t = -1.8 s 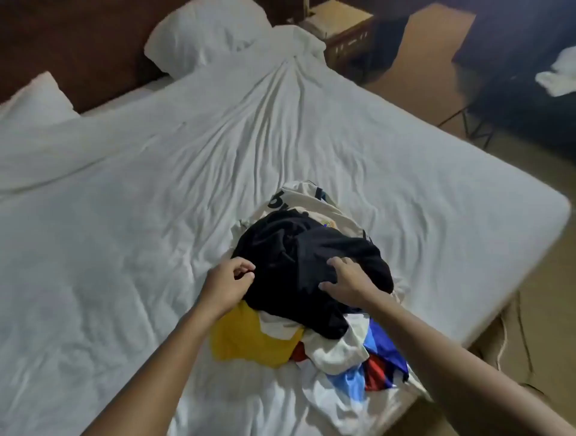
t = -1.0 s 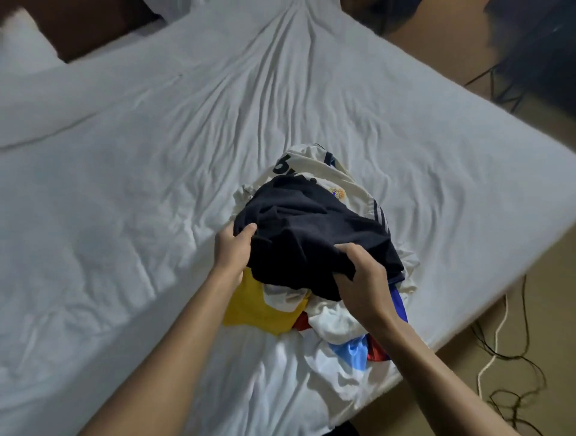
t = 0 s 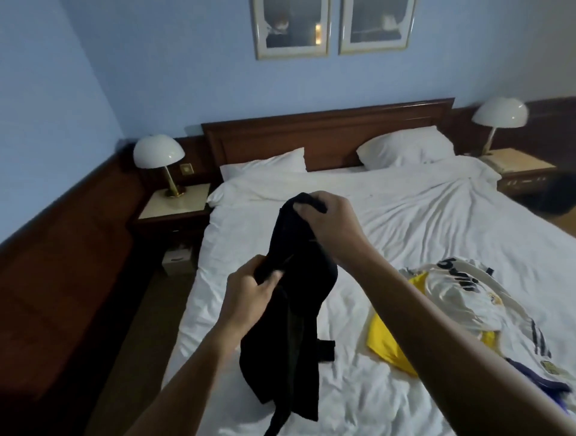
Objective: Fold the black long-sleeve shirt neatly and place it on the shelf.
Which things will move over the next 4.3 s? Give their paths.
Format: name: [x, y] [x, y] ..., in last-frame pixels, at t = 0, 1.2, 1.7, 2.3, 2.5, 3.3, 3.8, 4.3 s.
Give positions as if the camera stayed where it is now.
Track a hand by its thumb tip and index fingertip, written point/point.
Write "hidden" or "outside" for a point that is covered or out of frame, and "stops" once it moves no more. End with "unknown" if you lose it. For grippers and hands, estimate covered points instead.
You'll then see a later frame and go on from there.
black long-sleeve shirt: [292, 306] [367, 278] [311, 262] [296, 252] [292, 253] [300, 273] [311, 195] [298, 222]
left hand: [285, 272]/[278, 266] [353, 239]/[333, 216] [267, 175]/[278, 170] [247, 161]/[247, 167] [266, 156]/[262, 169] [243, 184]/[236, 188] [242, 144]/[249, 141] [237, 224]/[245, 221]
right hand: [297, 204]/[297, 209] [349, 164]/[344, 187] [351, 213]/[348, 214] [339, 183]/[328, 187] [320, 188]/[310, 182] [341, 258]/[329, 253] [351, 169]/[359, 157] [346, 234]/[343, 233]

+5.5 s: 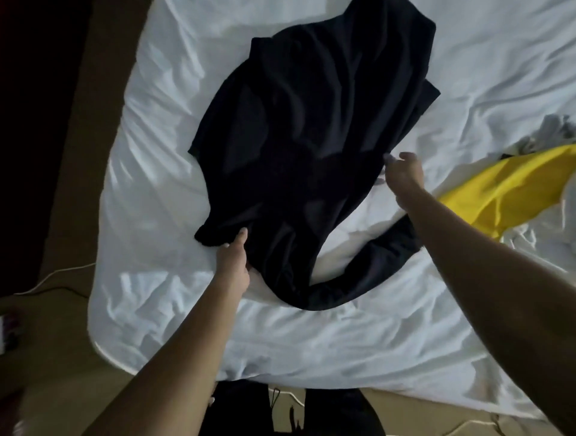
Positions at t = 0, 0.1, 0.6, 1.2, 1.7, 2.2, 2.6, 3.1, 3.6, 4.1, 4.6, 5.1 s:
black long-sleeve shirt: [311, 148] [311, 150] [309, 157] [305, 185] [345, 204] [319, 202] outside outside [316, 219] [302, 211] [310, 216] [308, 208]
left hand: [248, 225]/[244, 237] [254, 221]/[255, 231] [167, 169]/[168, 172] [256, 277]/[244, 256] [225, 231]/[216, 232] [129, 142]/[159, 125] unknown
right hand: [385, 152]/[398, 155] [378, 141]/[380, 151] [393, 220]/[396, 224] [408, 255]/[425, 238] [488, 266]/[496, 276] outside unknown

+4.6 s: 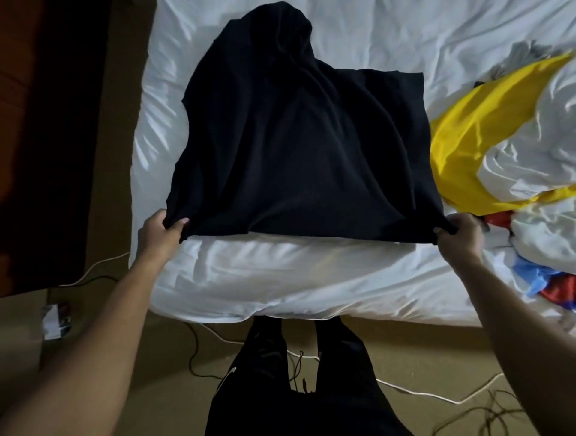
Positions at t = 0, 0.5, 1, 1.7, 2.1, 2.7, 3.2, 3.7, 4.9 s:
black long-sleeve shirt: [301, 148] [302, 152] [285, 144] [290, 135] [293, 133] [285, 125] [279, 129] [286, 129] [294, 136]
left hand: [184, 219]/[179, 224] [201, 240]/[186, 244] [183, 212]/[187, 213] [192, 143]/[178, 131] [193, 140]/[188, 144] [189, 144]/[184, 146] [188, 144]/[182, 143] [184, 178]/[182, 167] [217, 194]/[211, 179]
right hand: [438, 234]/[441, 230] [381, 233]/[378, 213] [228, 229]/[236, 224] [252, 166]/[253, 143] [225, 172]/[227, 165] [288, 171]/[280, 150] [257, 189]/[258, 188] [323, 165]/[325, 155] [321, 222]/[337, 197]

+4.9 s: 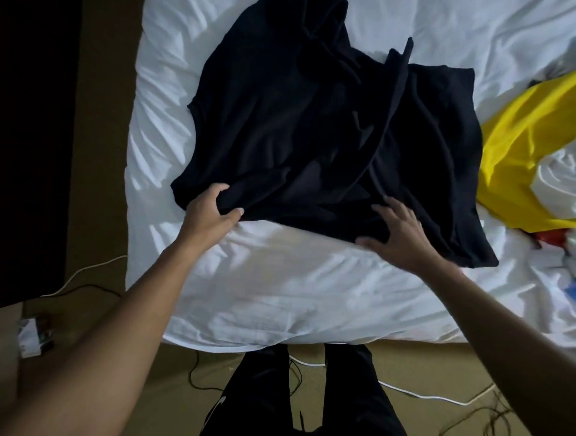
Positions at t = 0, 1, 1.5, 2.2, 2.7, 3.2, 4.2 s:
black long-sleeve shirt: [333, 139] [338, 161] [347, 171] [341, 172] [337, 175] [344, 168] [349, 159]
left hand: [240, 209]/[229, 190] [314, 265]/[325, 239] [317, 275]/[326, 262] [340, 195]/[339, 185] [238, 67]/[222, 70] [280, 68]/[276, 35] [338, 58]/[339, 60]
right hand: [359, 241]/[374, 210] [474, 272]/[458, 243] [482, 284]/[463, 262] [462, 120]/[464, 103] [453, 96]/[457, 95] [480, 77]/[475, 90] [497, 83]/[495, 88]

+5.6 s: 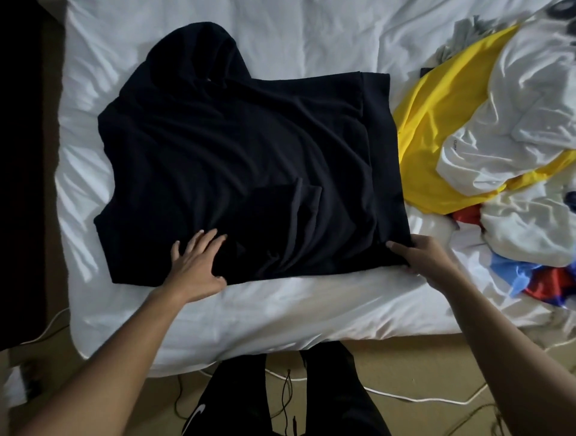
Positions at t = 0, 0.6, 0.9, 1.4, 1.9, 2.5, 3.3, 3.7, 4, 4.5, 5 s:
black long-sleeve shirt: [252, 175] [257, 188] [257, 192] [271, 192] [266, 188] [259, 179] [245, 188] [239, 189] [229, 189] [233, 183] [231, 179]
left hand: [224, 279]/[224, 236] [209, 300]/[210, 271] [246, 222]/[246, 201] [227, 123]/[207, 106] [204, 119]/[199, 114] [268, 160]/[252, 133] [126, 269]/[135, 259] [126, 284]/[132, 268] [108, 276]/[113, 269] [131, 237]/[133, 236] [206, 236]/[210, 213]
right hand: [388, 244]/[390, 245] [403, 266]/[413, 267] [395, 193]/[408, 183] [377, 102]/[385, 88] [388, 79]/[395, 85] [373, 115]/[386, 104] [316, 129]/[337, 123] [241, 227]/[271, 200] [245, 230]/[264, 209] [274, 188]/[292, 178] [277, 245]/[290, 224]

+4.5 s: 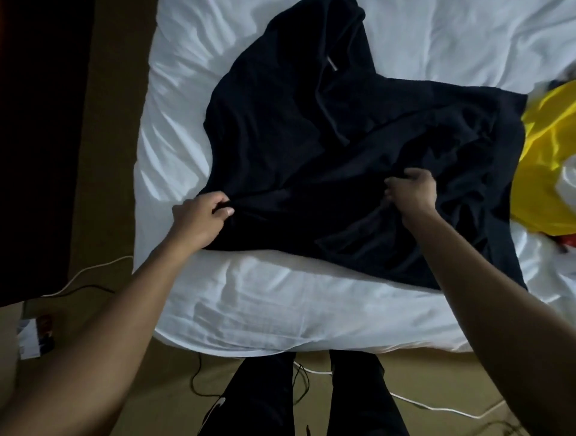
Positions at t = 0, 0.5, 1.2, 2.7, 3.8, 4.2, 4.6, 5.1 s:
black long-sleeve shirt: [351, 166] [362, 162] [371, 166] [352, 159] [347, 155] [359, 153] stops
left hand: [229, 206]/[229, 205] [323, 219]/[332, 195] [302, 253]/[314, 250] [233, 224]/[214, 217] [257, 164]/[247, 127] [261, 155]/[274, 142] [237, 216]/[255, 201] [301, 187]/[286, 184]
right hand: [385, 179]/[401, 172] [392, 241]/[399, 220] [532, 287]/[490, 270] [374, 176]/[368, 147] [417, 163]/[421, 146] [474, 192]/[473, 176] [476, 267]/[464, 241] [455, 226]/[464, 202]

